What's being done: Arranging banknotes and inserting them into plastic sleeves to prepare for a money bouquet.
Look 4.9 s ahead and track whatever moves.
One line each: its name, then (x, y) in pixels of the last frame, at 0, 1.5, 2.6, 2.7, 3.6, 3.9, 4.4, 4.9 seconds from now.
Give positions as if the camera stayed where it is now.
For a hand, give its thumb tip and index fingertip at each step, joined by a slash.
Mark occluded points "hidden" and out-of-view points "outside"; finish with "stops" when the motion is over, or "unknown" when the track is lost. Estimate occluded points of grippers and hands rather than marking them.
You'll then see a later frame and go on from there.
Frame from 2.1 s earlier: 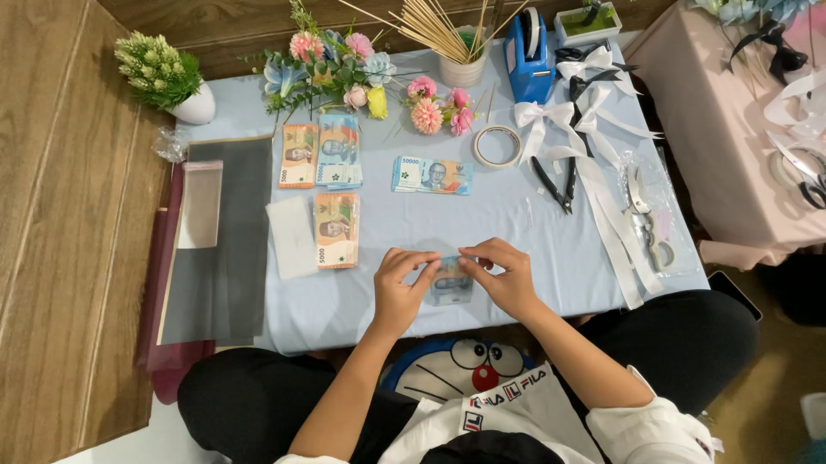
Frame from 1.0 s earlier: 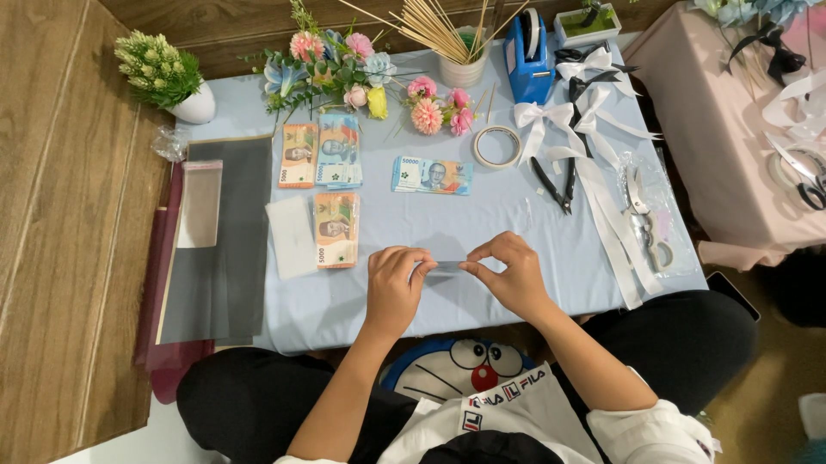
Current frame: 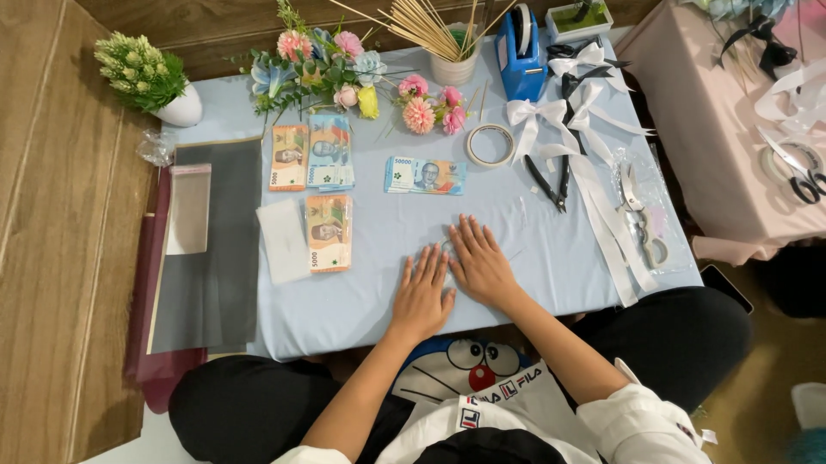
blue banknote in clear plastic sleeve: hidden hidden hidden hidden (446, 259) (454, 259) (442, 282) (438, 294)
left hand: (453, 293)/(446, 255) (453, 292)/(445, 252) (455, 297)/(445, 252) (455, 297)/(445, 253) (429, 272)/(422, 264) (466, 295)/(465, 277) (444, 270)/(443, 265) (439, 280)/(441, 278)
right hand: (450, 261)/(450, 228) (447, 261)/(449, 226) (447, 261)/(448, 227) (448, 262)/(449, 227) (473, 248)/(474, 230) (470, 250)/(478, 221) (447, 269)/(447, 254) (452, 265)/(452, 266)

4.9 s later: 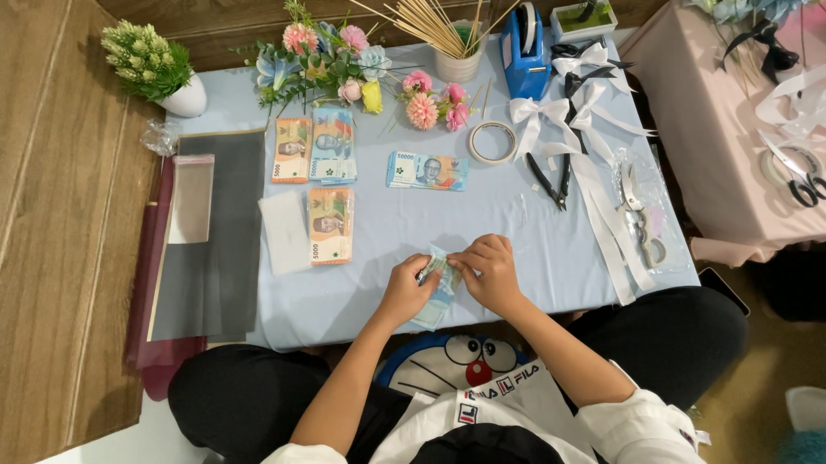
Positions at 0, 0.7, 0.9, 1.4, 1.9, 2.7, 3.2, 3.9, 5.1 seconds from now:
blue banknote in clear plastic sleeve: (436, 286) (446, 276) (445, 263) (446, 256) (445, 257) (447, 251) (447, 253) (445, 253) (429, 249)
left hand: (438, 272)/(440, 271) (431, 283)/(426, 258) (428, 269)/(424, 249) (454, 283)/(430, 246) (448, 280)/(432, 245) (443, 283)/(438, 247) (452, 296)/(443, 250) (449, 296)/(444, 254) (407, 263)/(402, 255)
right hand: (451, 258)/(451, 259) (479, 235)/(480, 230) (484, 226)/(486, 219) (484, 223)/(486, 221) (490, 208)/(486, 205) (443, 277)/(443, 248) (450, 273)/(445, 265) (444, 268)/(443, 227) (461, 255)/(461, 221)

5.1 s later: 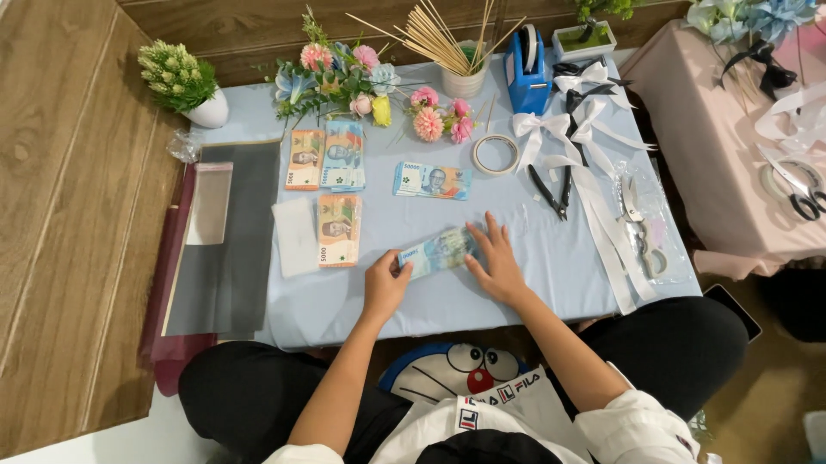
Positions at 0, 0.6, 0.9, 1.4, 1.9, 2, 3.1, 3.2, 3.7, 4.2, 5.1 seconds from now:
blue banknote in clear plastic sleeve: (434, 253) (313, 151) (345, 155) stops
clear plastic sleeve: hidden hidden hidden (296, 234) (294, 238) (293, 237) (298, 237) (298, 238) (339, 233) (451, 283) (449, 282)
left hand: (412, 266)/(407, 258) (305, 155)/(298, 141) (336, 180)/(341, 168) (301, 229)/(270, 224) (291, 238)/(273, 237) (287, 236)/(273, 235) (283, 238)/(281, 239) (280, 237)/(279, 233) (343, 237)/(348, 229) (450, 274)/(457, 276) (449, 277)/(453, 278)
right hand: (464, 258)/(465, 225) (465, 256)/(468, 230) (463, 256)/(467, 230) (461, 255)/(464, 232) (463, 256)/(465, 237) (462, 257)/(465, 238) (463, 257)/(466, 240) (462, 257)/(465, 240) (473, 258)/(470, 255) (452, 278)/(454, 272) (454, 269)/(459, 271)

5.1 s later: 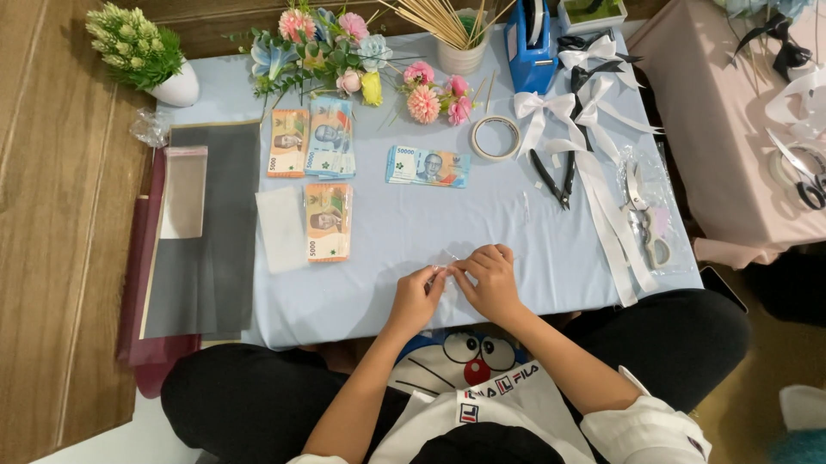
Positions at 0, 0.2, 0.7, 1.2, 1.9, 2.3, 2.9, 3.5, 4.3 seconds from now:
clear plastic sleeve: (445, 280) (445, 285) (453, 282) (443, 288) (395, 285) (384, 273) (365, 249) (382, 246) (395, 225)
blue 50000 banknote: (427, 166) (427, 166) (427, 166) (427, 166) (426, 168) (427, 166) (476, 187) (454, 246) (421, 277)
left hand: (446, 274)/(450, 274) (445, 274)/(449, 272) (440, 279)/(442, 277) (446, 276)/(445, 273) (374, 259)/(367, 239) (369, 254)/(374, 239) (359, 244)/(347, 232) (382, 243)/(379, 235) (409, 236)/(397, 215)
right hand: (451, 266)/(456, 268) (454, 263)/(457, 265) (467, 252)/(466, 253) (453, 272)/(448, 268) (456, 178)/(460, 152) (456, 176)/(463, 158) (501, 192)/(501, 188) (492, 275)/(483, 257) (456, 311)/(435, 295)

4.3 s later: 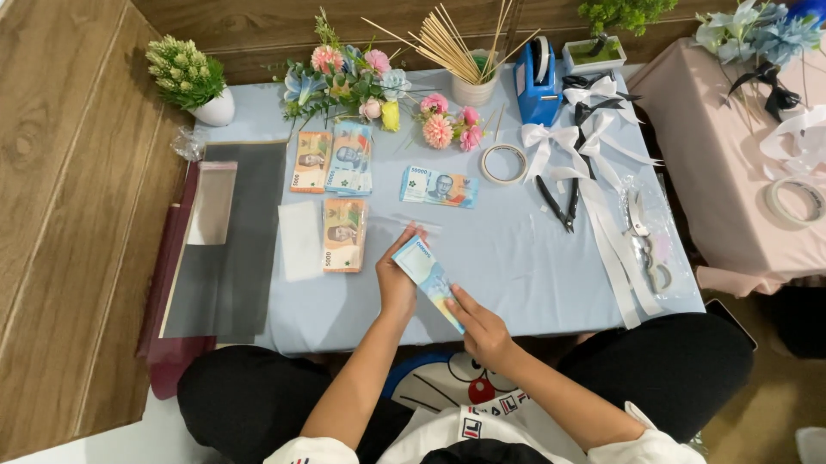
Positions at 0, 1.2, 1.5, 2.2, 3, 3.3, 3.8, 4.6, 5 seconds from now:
clear plastic sleeve: (408, 235) (393, 235) (395, 236) (394, 231) (395, 229) (396, 225) (397, 226) (420, 235) (425, 241)
blue 50000 banknote: (431, 282) (442, 273) (442, 273) (440, 266) (438, 262) (440, 260) (441, 281) (451, 267) (455, 264)
left hand: (421, 245)/(410, 226) (420, 258)/(415, 234) (421, 256)/(412, 231) (424, 262)/(413, 237) (429, 262)/(415, 233) (432, 261)/(416, 233) (431, 266)/(414, 234) (447, 273)/(435, 243) (450, 270)/(445, 243)
right hand: (463, 317)/(444, 300) (474, 307)/(456, 284) (460, 307)/(450, 284) (463, 297)/(448, 273) (459, 297)/(440, 265) (462, 295)/(446, 263) (430, 323)/(432, 270) (452, 278)/(446, 251) (459, 270)/(454, 260)

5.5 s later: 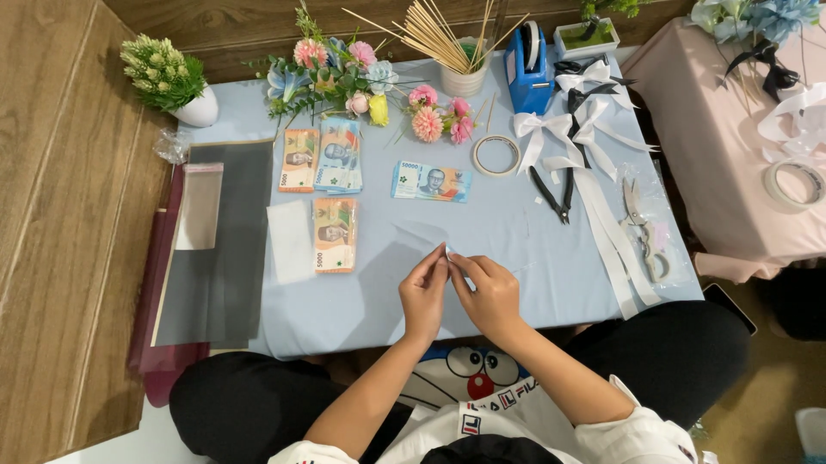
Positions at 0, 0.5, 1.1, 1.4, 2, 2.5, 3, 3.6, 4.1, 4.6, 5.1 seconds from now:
clear plastic sleeve: (419, 238) (417, 236) (421, 233) (423, 232) (425, 231) (433, 231) (442, 232) (453, 234) (454, 235) (459, 238) (451, 237)
blue 50000 banknote: (448, 260) (449, 263) (449, 265) (451, 266) (460, 287) (462, 284) (467, 287) (472, 289) (473, 286) (473, 280) (456, 271)
left hand: (442, 261)/(442, 242) (444, 270)/(441, 249) (443, 270)/(440, 247) (446, 268)/(442, 245) (451, 268)/(450, 246) (451, 270)/(448, 245) (453, 272)/(455, 249) (456, 273)/(456, 248) (454, 272)/(454, 248) (452, 272)/(451, 249) (436, 265)/(424, 238)
right hand: (454, 263)/(452, 259) (459, 264)/(454, 253) (460, 265)/(449, 251) (461, 267)/(450, 251) (459, 264)/(457, 255) (462, 261)/(458, 254) (462, 261)/(459, 258) (459, 265)/(462, 260) (462, 260)/(459, 254) (464, 260)/(464, 254) (442, 279)/(440, 252)

